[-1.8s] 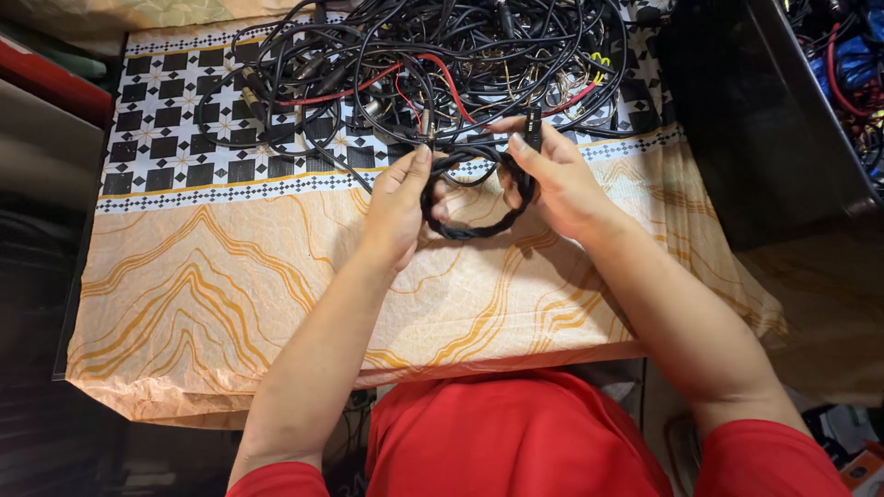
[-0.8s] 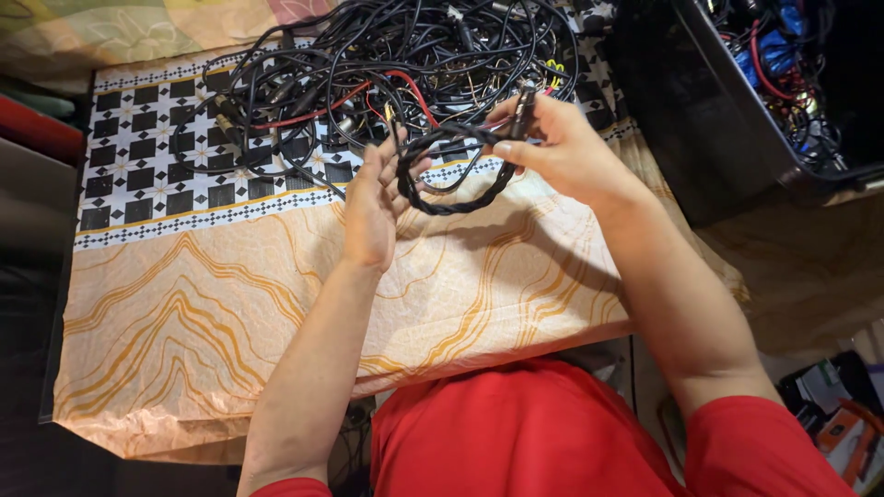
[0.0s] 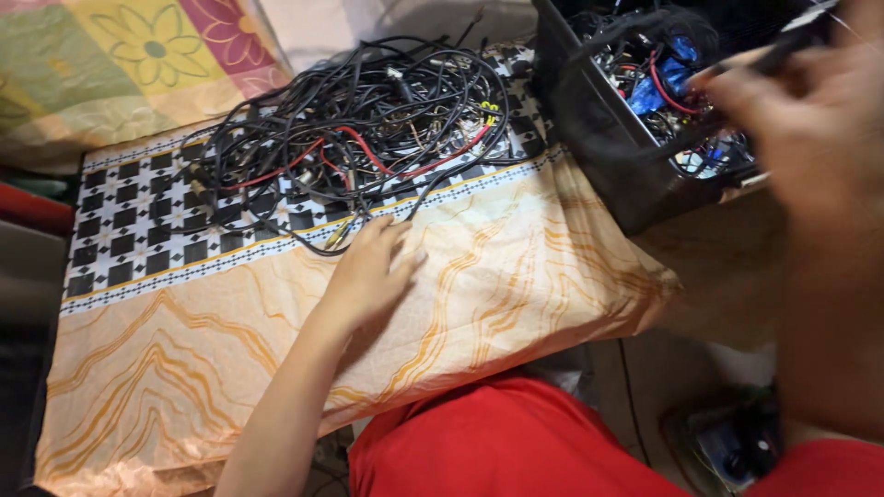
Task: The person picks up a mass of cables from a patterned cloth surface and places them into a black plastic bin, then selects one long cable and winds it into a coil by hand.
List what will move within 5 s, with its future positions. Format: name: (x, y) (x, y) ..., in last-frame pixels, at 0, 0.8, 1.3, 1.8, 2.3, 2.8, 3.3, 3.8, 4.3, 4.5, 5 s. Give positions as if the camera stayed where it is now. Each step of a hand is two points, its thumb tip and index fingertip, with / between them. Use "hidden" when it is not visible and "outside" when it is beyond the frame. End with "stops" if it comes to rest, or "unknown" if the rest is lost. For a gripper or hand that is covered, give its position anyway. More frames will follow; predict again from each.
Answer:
coiled twisted black cable: (646, 86) (761, 28) outside (700, 3) outside (697, 16) (685, 9) (667, 24) stops
left hand: (419, 257)/(407, 223) (581, 88)/(574, 32) (609, 70)/(597, 78) (611, 61)/(603, 72) (611, 57)/(602, 70) (611, 58)/(602, 71) (610, 60)/(603, 72) (612, 63)/(603, 75) (598, 84)/(587, 24) (557, 136)/(544, 76) (425, 228)/(417, 221)
right hand: (727, 94)/(759, 34) (825, 40)/(862, 13) (771, 9)/outside (719, 29)/(713, 28) (719, 61)/(720, 60) (720, 80)/(700, 70) (668, 53)/outside (654, 44)/(687, 1) (620, 45)/outside (560, 121)/(550, 66) (452, 199)/(441, 172)

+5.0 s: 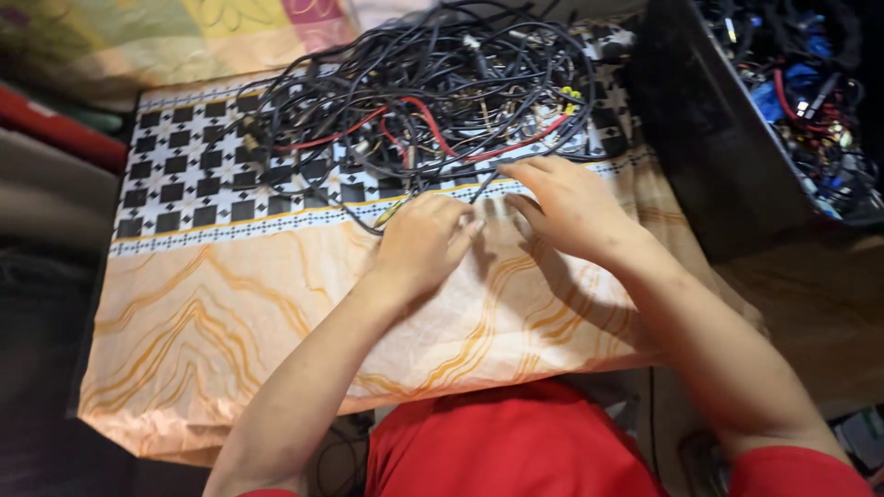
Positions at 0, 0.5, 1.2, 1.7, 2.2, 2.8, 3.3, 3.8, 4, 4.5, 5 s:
long black cable: (483, 186) (469, 205) (473, 229) (466, 252) (478, 145) (539, 307) (568, 275) (511, 208) (511, 209) (502, 180) (523, 233)
left hand: (477, 229)/(468, 219) (457, 219)/(461, 209) (434, 200)/(437, 165) (434, 189)/(435, 167) (322, 178)/(331, 171) (501, 283)/(517, 251) (494, 243)/(492, 225) (428, 180)/(446, 182) (412, 172)/(395, 147) (487, 185)/(491, 182) (450, 102)/(468, 117)
right hand: (512, 202)/(505, 169) (475, 185)/(447, 147) (491, 228)/(489, 218) (501, 272)/(484, 256) (640, 92)/(624, 104) (514, 170)/(532, 153) (666, 81)/(664, 65) (587, 161)/(563, 131) (567, 156)/(538, 136) (529, 177)/(509, 159) (568, 248)/(566, 235)

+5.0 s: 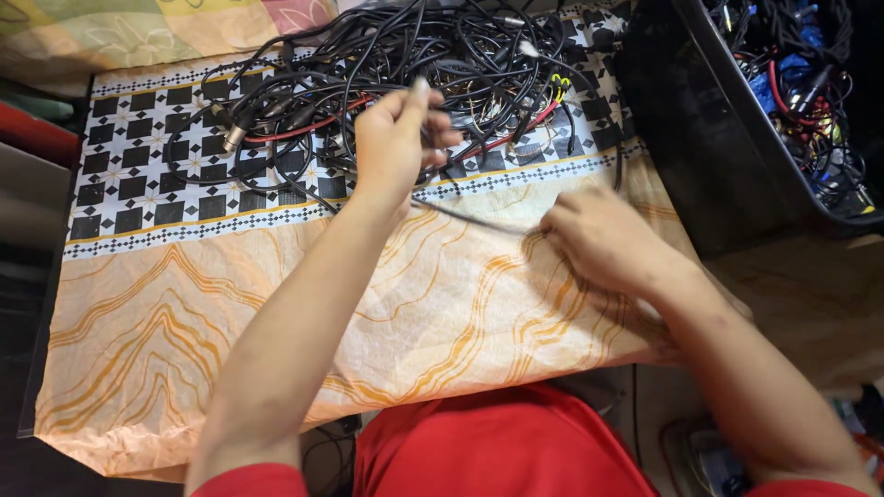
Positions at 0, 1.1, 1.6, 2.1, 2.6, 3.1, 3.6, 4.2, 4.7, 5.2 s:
long black cable: (504, 228) (537, 285) (537, 285) (537, 285) (537, 285) (613, 262) (504, 307) (475, 329) (444, 186) (418, 221)
left hand: (425, 90)/(444, 106) (467, 178)/(478, 133) (453, 12)/(458, 13) outside (459, 41)/(461, 16) (414, 202)/(394, 203) (386, 197)/(379, 171) (364, 152)/(388, 148) (144, 24)/(170, 29) (253, 162)/(277, 157)
right hand: (550, 241)/(548, 228) (544, 221)/(561, 165) (552, 10)/(538, 2) unknown

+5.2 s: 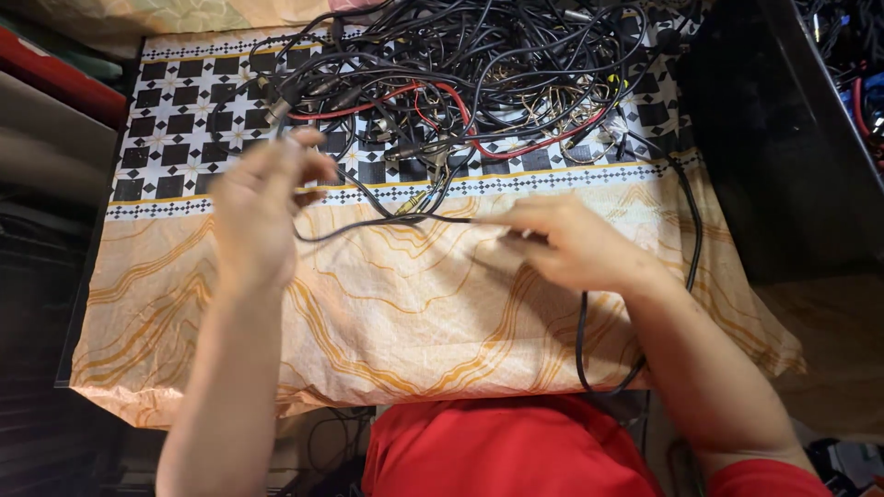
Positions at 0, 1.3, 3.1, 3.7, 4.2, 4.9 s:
long black cable: (456, 221) (567, 254) (452, 142) (489, 221) (554, 210) (501, 168)
left hand: (291, 144)/(315, 140) (453, 186)/(456, 168) (307, 129)/(318, 109) (438, 183)/(450, 182) (409, 178)/(411, 214) (332, 145)/(354, 149)
right hand: (509, 246)/(484, 218) (611, 105)/(602, 88) unknown

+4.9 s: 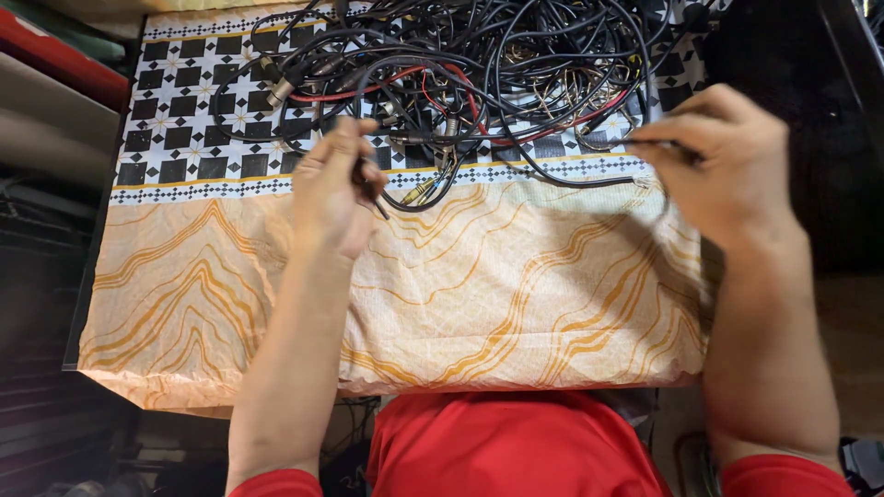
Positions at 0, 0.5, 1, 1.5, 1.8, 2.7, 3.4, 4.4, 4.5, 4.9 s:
long black cable: (518, 149) (529, 233) (521, 248) (524, 213) (524, 187) (553, 207) (554, 223) (542, 227) stops
left hand: (342, 125)/(364, 128) (463, 188)/(475, 170) (486, 245)/(501, 258) (427, 198)/(442, 219) (360, 151)/(385, 177) (498, 221)/(500, 213) (479, 215)/(481, 198) (490, 214)/(486, 196) stops
right hand: (644, 143)/(648, 122) (553, 232)/(559, 218) (543, 241)/(556, 186) (683, 92)/(683, 80) (708, 88)/(738, 71) (525, 216)/(515, 200) (554, 196)/(549, 199) (527, 208)/(526, 210) (531, 206)/(529, 207) (549, 186)/(546, 182)

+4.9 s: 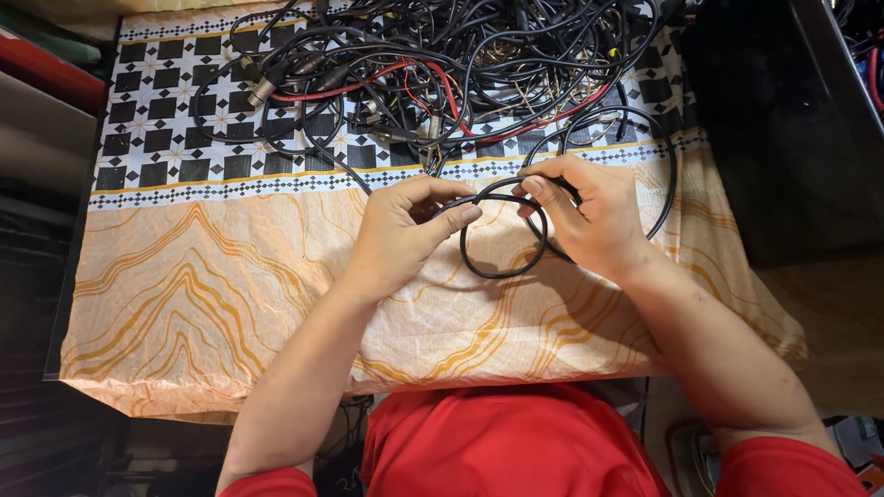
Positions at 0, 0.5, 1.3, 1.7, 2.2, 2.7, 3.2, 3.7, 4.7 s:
long black cable: (528, 218) (524, 219) (526, 221) (527, 219) (529, 215) (521, 206) (516, 207) (523, 213) (516, 198)
left hand: (473, 214)/(471, 197) (472, 211)/(477, 186) (474, 214)/(486, 189) (454, 198)/(454, 192) (482, 230)/(479, 219) (463, 203)/(453, 171) (461, 185)/(470, 158) (461, 187)/(397, 104) (448, 184)/(466, 180)
right hand: (530, 180)/(527, 176) (513, 198)/(500, 186) (499, 208)/(516, 208) (498, 202)/(512, 196) (498, 198)/(516, 192) (504, 195)/(515, 186) (500, 204)/(510, 197) (516, 203)/(511, 205) (522, 188)/(529, 167)

